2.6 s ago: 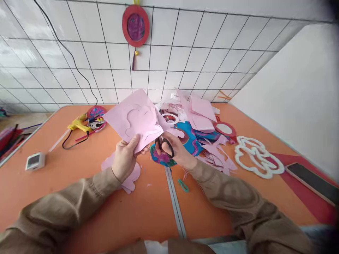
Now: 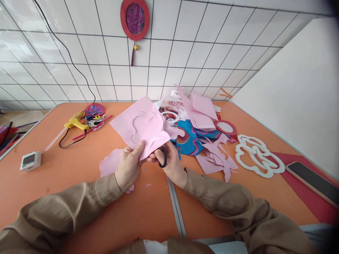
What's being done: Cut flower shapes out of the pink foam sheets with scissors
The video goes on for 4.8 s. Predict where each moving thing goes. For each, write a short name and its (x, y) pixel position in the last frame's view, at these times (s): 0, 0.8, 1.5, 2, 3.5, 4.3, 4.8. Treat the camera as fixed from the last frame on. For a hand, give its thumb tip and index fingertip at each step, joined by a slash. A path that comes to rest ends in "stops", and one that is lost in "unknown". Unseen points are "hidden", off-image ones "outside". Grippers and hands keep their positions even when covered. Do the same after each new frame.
pink foam sheet with flower template: (142, 128) (143, 124) (142, 119) (141, 116) (144, 120) stops
black-handled scissors: (159, 151) (161, 147) (164, 142) (164, 141) (170, 135) stops
left hand: (147, 140)/(152, 149) (147, 136)/(147, 143) (144, 131)/(143, 136) (140, 129)/(141, 134) (142, 132)/(138, 141) stops
right hand: (154, 149)/(153, 143) (154, 147)/(157, 149) (157, 143)/(159, 145) (156, 143)/(158, 145) (165, 138)/(162, 139) (163, 137)/(163, 141) (162, 137)/(163, 141)

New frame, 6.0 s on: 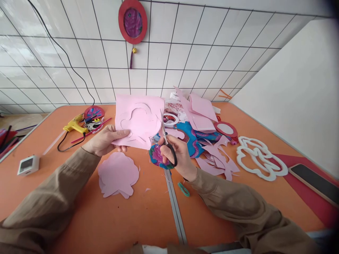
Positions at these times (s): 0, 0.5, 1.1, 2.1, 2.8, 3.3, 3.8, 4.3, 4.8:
pink foam sheet with flower template: (138, 121) (135, 121) (133, 121) (125, 121) (126, 104) (127, 109) (132, 148) (131, 158) (125, 150)
black-handled scissors: (165, 140) (162, 141) (161, 143) (159, 144) (156, 167) (157, 151) (165, 157) (172, 158) (165, 158)
left hand: (132, 133)/(129, 140) (125, 133)/(122, 140) (125, 132)/(118, 141) (115, 132)/(113, 137) (122, 120)/(118, 125) (127, 129)/(129, 135) (134, 164)/(134, 176) (134, 171)/(134, 183) (127, 163)/(128, 172)
right hand: (157, 145)/(160, 147) (154, 150)/(158, 150) (153, 151)/(158, 152) (152, 154)/(158, 155) (160, 181)/(160, 172) (155, 161)/(159, 157) (156, 154)/(160, 156) (175, 170)/(166, 159) (160, 170)/(161, 155)

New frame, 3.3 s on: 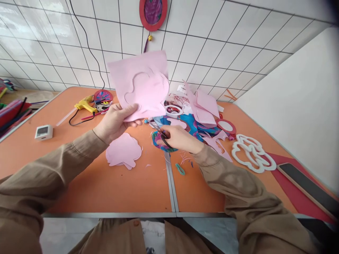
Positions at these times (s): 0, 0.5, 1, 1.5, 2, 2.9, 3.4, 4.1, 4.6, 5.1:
pink foam sheet with flower template: (141, 86) (140, 123) (138, 134) (133, 128) (133, 127) (119, 120) (140, 132) (143, 136) (147, 140) (149, 141)
black-handled scissors: (160, 133) (167, 140) (173, 139) (166, 140) (164, 146) (158, 145) (158, 158) (155, 160) stops
left hand: (138, 106)/(140, 111) (141, 137)/(139, 148) (140, 144)/(138, 156) (132, 140)/(134, 146) (134, 139)/(134, 147) (125, 131)/(126, 135) (140, 145)/(139, 156) (142, 148)/(140, 158) (145, 151)/(142, 160) (146, 154)/(144, 162)
right hand: (158, 142)/(161, 139) (159, 136)/(163, 139) (176, 147)/(168, 140) (162, 147)/(164, 137) (161, 157)/(159, 146) (159, 151)/(169, 147) (158, 158)/(163, 155) (166, 140)/(163, 149) (160, 146)/(163, 153) (154, 152)/(160, 158)

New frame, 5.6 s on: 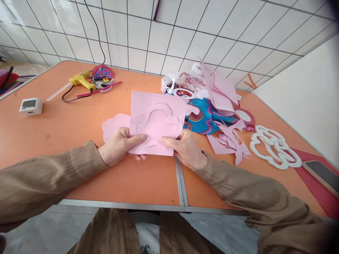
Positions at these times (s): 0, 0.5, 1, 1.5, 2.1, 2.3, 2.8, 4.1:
pink foam sheet with flower template: (157, 123) (157, 124) (157, 125) (156, 126) (154, 126) (154, 125) (140, 105) (126, 95)
black-handled scissors: (164, 143) (164, 143) (164, 143) (164, 143) (164, 143) (164, 143) (164, 143) (187, 140)
left hand: (153, 137)/(148, 148) (154, 138)/(147, 149) (152, 135)/(148, 148) (153, 141)/(148, 149) (151, 143)/(149, 149) (151, 143)/(148, 149) (141, 127)/(138, 134) (132, 116)/(133, 121)
right hand: (158, 138)/(161, 140) (158, 141)/(166, 143) (158, 140)/(163, 140) (158, 139)/(162, 141) (158, 139)/(160, 140) (160, 137)/(160, 140) (167, 131)/(166, 136) (193, 144)/(171, 136)

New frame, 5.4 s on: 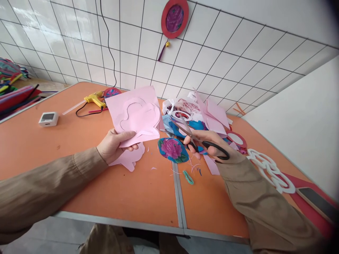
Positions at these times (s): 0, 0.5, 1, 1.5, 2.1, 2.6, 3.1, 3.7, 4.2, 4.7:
pink foam sheet with flower template: (135, 115) (145, 126) (148, 128) (147, 130) (151, 136) (153, 138) (155, 142) stops
black-handled scissors: (196, 141) (186, 143) (185, 144) (187, 142) (187, 144) (188, 145) (187, 146) stops
left hand: (138, 134)/(136, 140) (146, 143)/(143, 150) (150, 148)/(144, 154) (149, 147)/(144, 153) (148, 152)/(146, 154) (149, 154)/(147, 157) (149, 157)/(148, 160) (149, 157)/(147, 160) (150, 158)/(148, 162) (153, 158)/(150, 163)
right hand: (209, 149)/(185, 145) (194, 150)/(175, 146) (189, 153)/(174, 146) (191, 153)/(178, 148) (194, 154)/(180, 150) (192, 155)/(184, 154) (193, 158)/(186, 155) (192, 158)/(185, 156) (191, 156)/(186, 158) (190, 155)/(185, 158)

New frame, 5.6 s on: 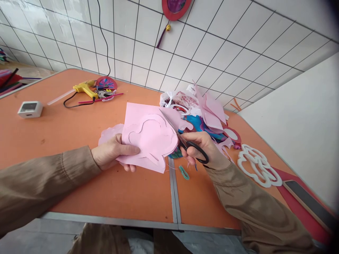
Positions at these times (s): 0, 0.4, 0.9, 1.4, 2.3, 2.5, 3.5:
pink foam sheet with flower template: (150, 136) (149, 136) (148, 135) (147, 136) (146, 140) (147, 140) (147, 149)
black-handled scissors: (183, 142) (185, 141) (186, 141) (186, 141) (194, 143) (196, 142) (188, 146)
left hand: (144, 152)/(141, 156) (142, 151)/(140, 155) (140, 152)/(139, 156) (138, 151)/(137, 157) (138, 154)/(138, 158) (138, 153)/(138, 157) (140, 163)/(138, 167)
right hand: (187, 151)/(183, 154) (189, 153)/(178, 149) (185, 153)/(181, 148) (185, 154)/(180, 150) (207, 157)/(189, 153) (211, 152)/(191, 151) (196, 160)/(182, 154)

